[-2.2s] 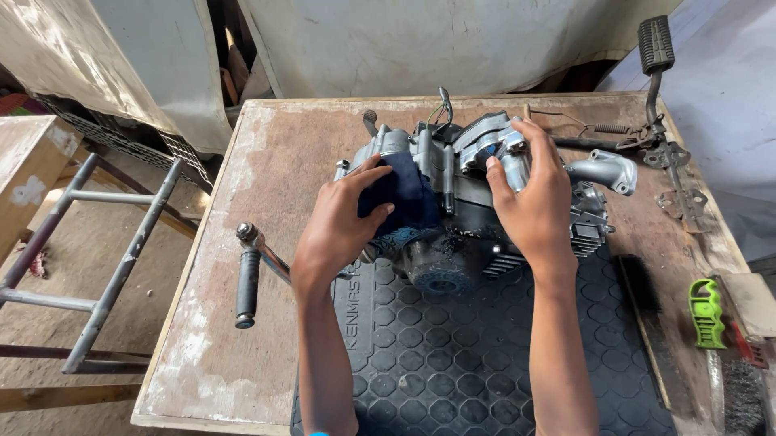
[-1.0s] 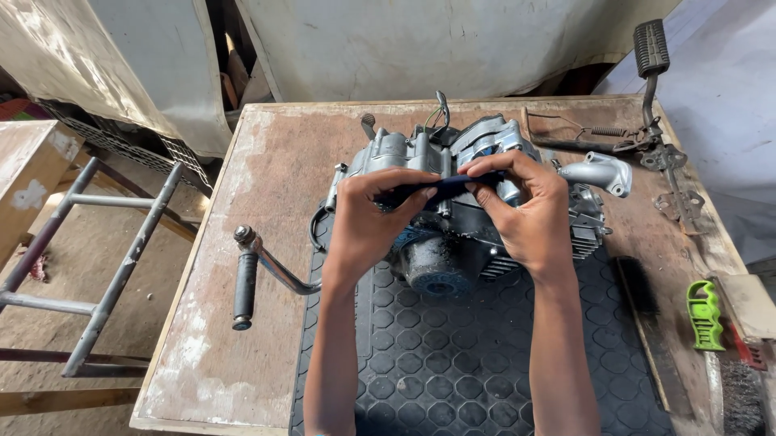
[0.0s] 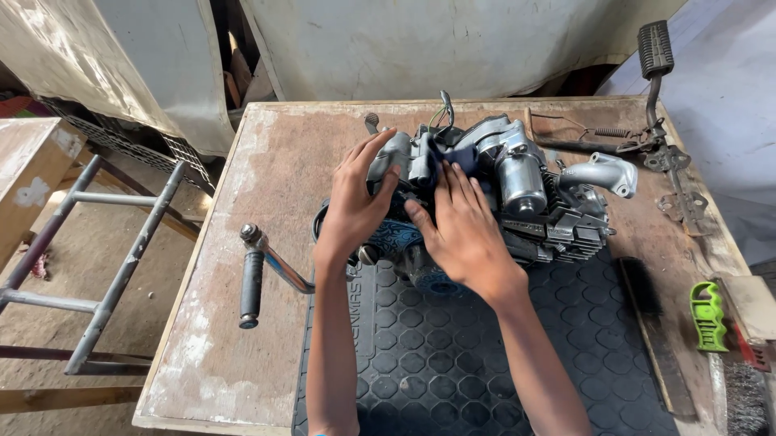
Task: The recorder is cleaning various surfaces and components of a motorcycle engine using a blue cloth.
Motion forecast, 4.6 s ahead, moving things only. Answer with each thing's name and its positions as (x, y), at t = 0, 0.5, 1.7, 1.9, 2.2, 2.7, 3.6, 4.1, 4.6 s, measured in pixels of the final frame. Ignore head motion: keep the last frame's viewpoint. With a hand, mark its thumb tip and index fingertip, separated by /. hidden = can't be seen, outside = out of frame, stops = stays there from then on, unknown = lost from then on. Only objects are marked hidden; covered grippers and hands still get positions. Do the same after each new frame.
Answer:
left hand: (396, 173)/(398, 129) (403, 167)/(405, 140) (398, 170)/(416, 155) (396, 170)/(417, 156) (398, 171)/(416, 157) (404, 172)/(415, 157) (413, 188)/(416, 155) stops
right hand: (409, 197)/(440, 170) (406, 211)/(438, 181) (411, 196)/(438, 172) (407, 208)/(439, 181) (411, 207)/(438, 177) (414, 214)/(439, 180) (406, 219)/(435, 183) (413, 235)/(443, 196) (407, 206)/(434, 184)

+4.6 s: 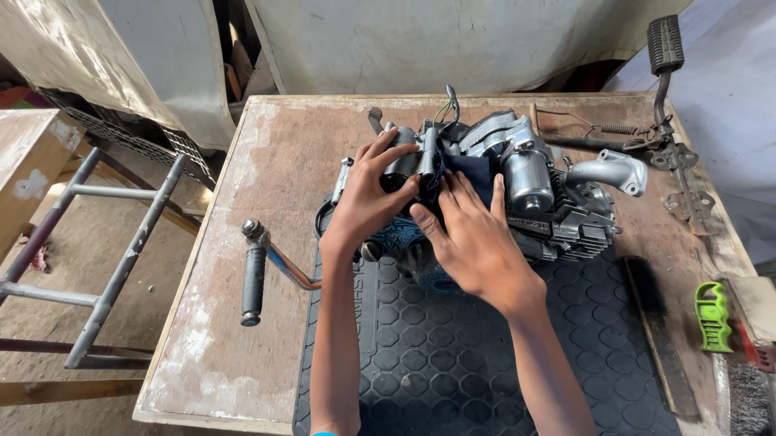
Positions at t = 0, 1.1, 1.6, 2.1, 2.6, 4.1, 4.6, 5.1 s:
left hand: (418, 184)/(418, 149) (419, 183)/(420, 149) (419, 185)/(420, 150) (420, 183)/(420, 149) (419, 183)/(419, 149) (399, 163)/(419, 144) stops
right hand: (411, 203)/(438, 180) (419, 190)/(443, 158) (415, 187)/(445, 163) (421, 191)/(442, 166) (422, 201)/(443, 170) (420, 192)/(443, 172) (417, 200)/(444, 169) (423, 231)/(438, 173)

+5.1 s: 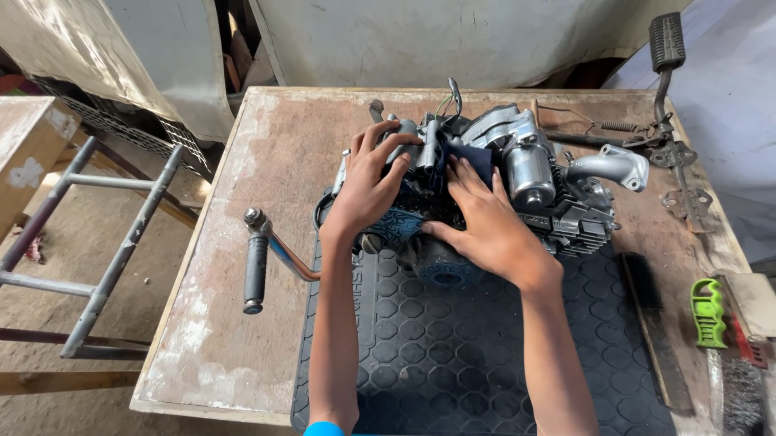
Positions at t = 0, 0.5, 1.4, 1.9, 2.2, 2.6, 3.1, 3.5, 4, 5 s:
dark blue cloth: (469, 162) (467, 163) (464, 159) (465, 155) (466, 167) (470, 181) (468, 168) (465, 153) (466, 149) (471, 165)
right hand: (425, 224)/(440, 166) (422, 222)/(442, 169) (416, 222)/(444, 171) (415, 219)/(443, 165) (441, 224)/(443, 172) (432, 230)/(449, 184) (420, 215)/(442, 178) (422, 188)/(444, 168) (423, 185)/(447, 165) (416, 203)/(447, 172)

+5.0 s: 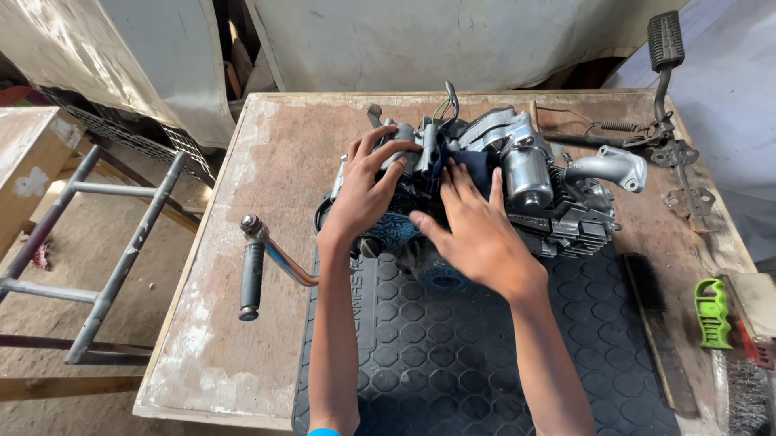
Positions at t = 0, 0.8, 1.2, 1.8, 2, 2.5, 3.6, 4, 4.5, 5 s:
dark blue cloth: (467, 167) (462, 150) (466, 158) (464, 155) (467, 180) (464, 166) (466, 158) (464, 150) (466, 152) (460, 144)
left hand: (400, 161)/(421, 145) (399, 161)/(420, 144) (400, 162)/(421, 147) (399, 161)/(420, 145) (400, 156)/(417, 134) (399, 159)/(415, 128) (414, 134)/(418, 126) (412, 136)/(419, 129) (399, 148)/(417, 124) (396, 151)/(416, 128)
right hand: (411, 206)/(443, 174) (405, 184)/(442, 161) (409, 191)/(442, 163) (412, 188)/(442, 163) (412, 214)/(440, 183) (414, 197)/(440, 172) (414, 188)/(439, 184) (411, 181)/(437, 172) (413, 181)/(441, 159) (407, 194)/(444, 165)

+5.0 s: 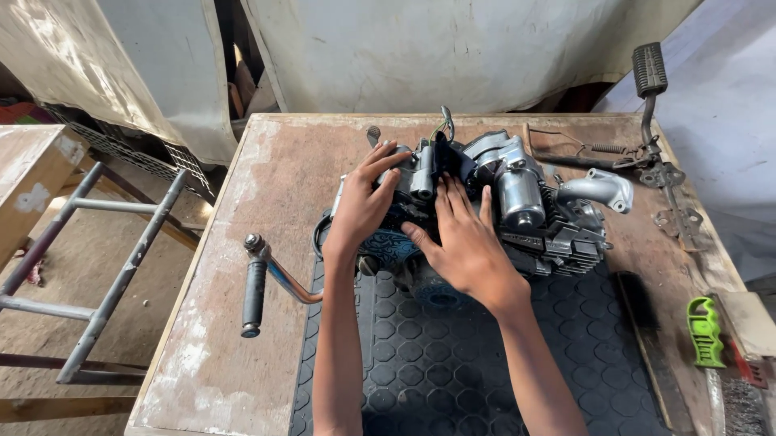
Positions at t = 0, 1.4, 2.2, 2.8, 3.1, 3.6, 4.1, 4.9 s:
dark blue cloth: (455, 167) (454, 168) (457, 172) (462, 184) (463, 176) (466, 185) (456, 190) (459, 180)
right hand: (403, 215)/(440, 186) (413, 216)/(441, 185) (406, 214)/(440, 186) (413, 215)/(443, 194) (406, 196)/(437, 174) (408, 210)/(438, 181) (416, 231)/(445, 199) (408, 217)/(438, 185)

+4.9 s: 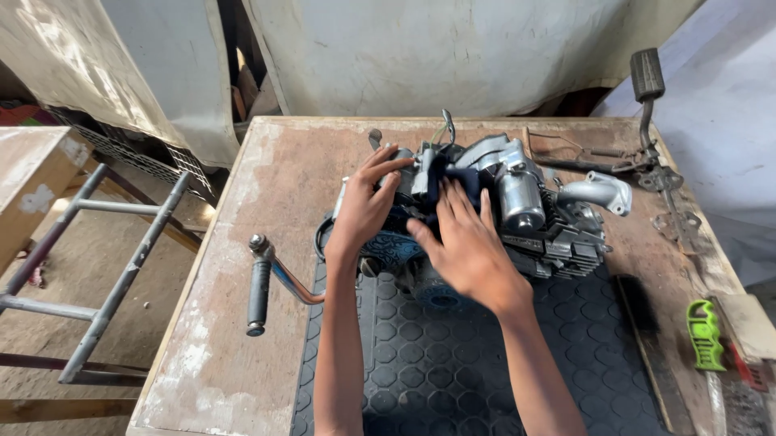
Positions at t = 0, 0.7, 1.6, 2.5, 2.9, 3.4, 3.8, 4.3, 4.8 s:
dark blue cloth: (460, 182) (457, 188) (458, 187) (451, 199) (456, 190) (456, 194) (458, 184) (456, 193) (461, 197)
right hand: (410, 218)/(439, 187) (403, 220)/(438, 194) (402, 221)/(440, 195) (400, 238)/(439, 206) (410, 226)/(442, 196) (404, 230)/(439, 203) (410, 211)/(440, 185) (407, 229)/(441, 199) (410, 233)/(439, 202)

